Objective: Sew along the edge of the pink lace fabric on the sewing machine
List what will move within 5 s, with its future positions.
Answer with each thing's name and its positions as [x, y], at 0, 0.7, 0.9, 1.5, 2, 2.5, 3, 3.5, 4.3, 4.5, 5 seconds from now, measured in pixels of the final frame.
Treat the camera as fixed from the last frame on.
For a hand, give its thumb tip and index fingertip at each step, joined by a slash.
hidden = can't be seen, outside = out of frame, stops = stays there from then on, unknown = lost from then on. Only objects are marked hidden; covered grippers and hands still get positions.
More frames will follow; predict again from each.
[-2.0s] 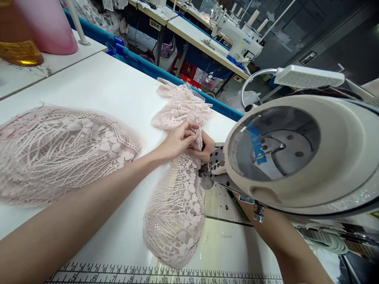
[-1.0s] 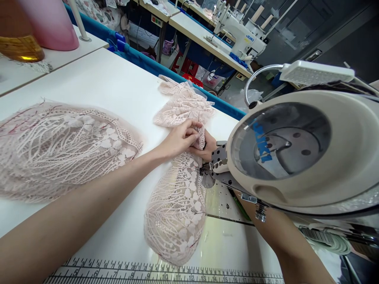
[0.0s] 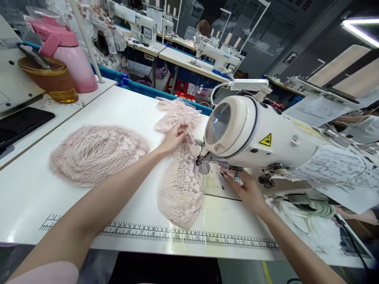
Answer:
pink lace piece: [181, 186] [190, 191] [191, 188] [193, 181] [196, 175] [194, 171] [193, 168] [192, 170] [191, 169] [189, 167] [190, 165]
left hand: [189, 132]/[189, 128] [190, 155]/[192, 154] [183, 234]/[189, 229] [188, 212]/[193, 208] [195, 197]/[200, 194] [204, 191]/[199, 190] [200, 188]/[201, 181] [194, 190]/[202, 173] [196, 188]/[203, 173] [197, 187]/[202, 172] [195, 184]/[202, 177]
right hand: [228, 181]/[221, 175] [216, 205]/[210, 194] [210, 202]/[205, 197] [210, 195]/[205, 194] [222, 191]/[216, 191] [206, 191]/[201, 186] [212, 186]/[207, 185] [209, 189]/[204, 187] [213, 182]/[208, 181] [211, 181]/[206, 179] [209, 183]/[204, 181]

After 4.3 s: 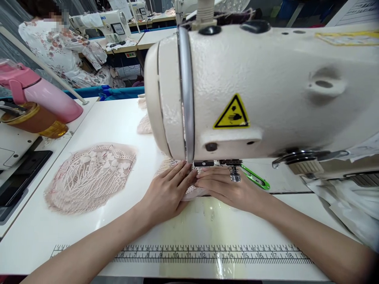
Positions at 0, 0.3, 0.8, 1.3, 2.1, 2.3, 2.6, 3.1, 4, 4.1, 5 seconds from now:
pink lace piece: [178, 172] [176, 169] [176, 167] [175, 164] [172, 164] [172, 162] [172, 161] [171, 163] stops
left hand: [191, 192]/[197, 172] [192, 190]/[196, 170] [185, 189]/[195, 178] [178, 182]/[190, 173] [184, 188]/[191, 169] [186, 188]/[192, 168] [189, 186]/[194, 168] [188, 185]/[196, 179] [186, 185]/[191, 179] [190, 189]/[191, 178] [183, 186]/[188, 186]
right hand: [206, 183]/[198, 184] [206, 181]/[200, 180] [203, 185]/[194, 184] [198, 184]/[189, 183] [205, 176]/[195, 174] [206, 174]/[196, 172] [207, 173]/[196, 170] unknown

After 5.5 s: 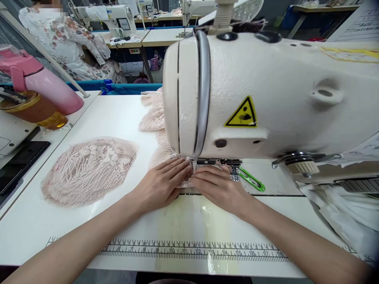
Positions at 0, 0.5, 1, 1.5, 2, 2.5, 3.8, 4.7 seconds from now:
right hand: [199, 179]/[191, 183] [196, 179]/[189, 184] [197, 179]/[190, 184] [203, 175]/[197, 176] [208, 172]/[198, 171] [206, 171]/[196, 168] [202, 177]/[190, 178] [197, 177]/[191, 182]

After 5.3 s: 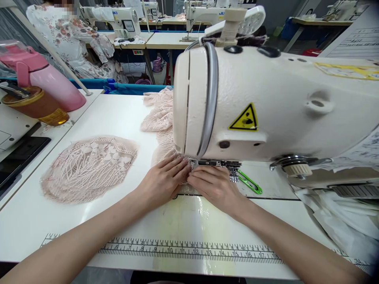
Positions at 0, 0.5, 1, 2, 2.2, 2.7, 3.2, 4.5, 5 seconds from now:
left hand: [185, 178]/[191, 168] [186, 180]/[192, 167] [187, 180]/[193, 166] [184, 179]/[190, 171] [183, 178]/[191, 169] [183, 176]/[190, 166] [184, 177]/[189, 166] [184, 172]/[187, 159] [130, 163]/[124, 143]
right hand: [194, 180]/[188, 182] [200, 177]/[191, 179] [206, 171]/[195, 173] [196, 183]/[190, 173] [196, 182]/[190, 171] [196, 181]/[192, 166] [194, 180]/[192, 167] [203, 170]/[201, 159] unknown

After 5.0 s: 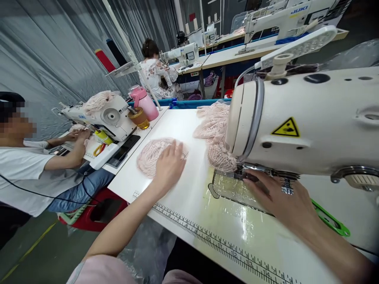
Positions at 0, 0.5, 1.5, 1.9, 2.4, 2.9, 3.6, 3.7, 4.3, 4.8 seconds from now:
pink lace piece: [161, 157] [166, 157] [228, 195] [226, 192] [225, 191] [230, 187] [230, 176] [230, 175] [226, 174] [223, 172]
left hand: [185, 159]/[182, 144] [169, 155]/[178, 163] [235, 190]/[242, 176] [231, 185]/[240, 173] [230, 185]/[240, 173] [233, 184]/[242, 177] [224, 197]/[226, 185] [220, 184]/[231, 184] [234, 191]/[245, 181] [230, 189]/[243, 179]

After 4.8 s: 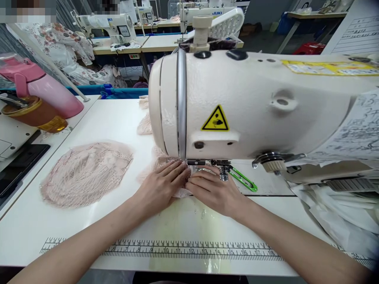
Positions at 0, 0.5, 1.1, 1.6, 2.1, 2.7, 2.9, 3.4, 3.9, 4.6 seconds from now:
pink lace piece: [171, 171] [170, 169] [169, 168] [168, 168] [171, 167] [169, 165] [169, 164] [167, 163] [167, 161] [166, 159]
left hand: [181, 185]/[191, 171] [170, 183]/[189, 169] [171, 181]/[187, 166] [183, 182]/[185, 165] [185, 183]/[186, 166] [182, 181]/[190, 171] [179, 179]/[187, 169] [176, 178]/[184, 169] [175, 179]/[182, 168] [179, 182]/[183, 167]
right hand: [195, 181]/[188, 185] [192, 183]/[184, 186] [193, 178]/[186, 183] [198, 177]/[189, 181] [204, 174]/[193, 171] unknown

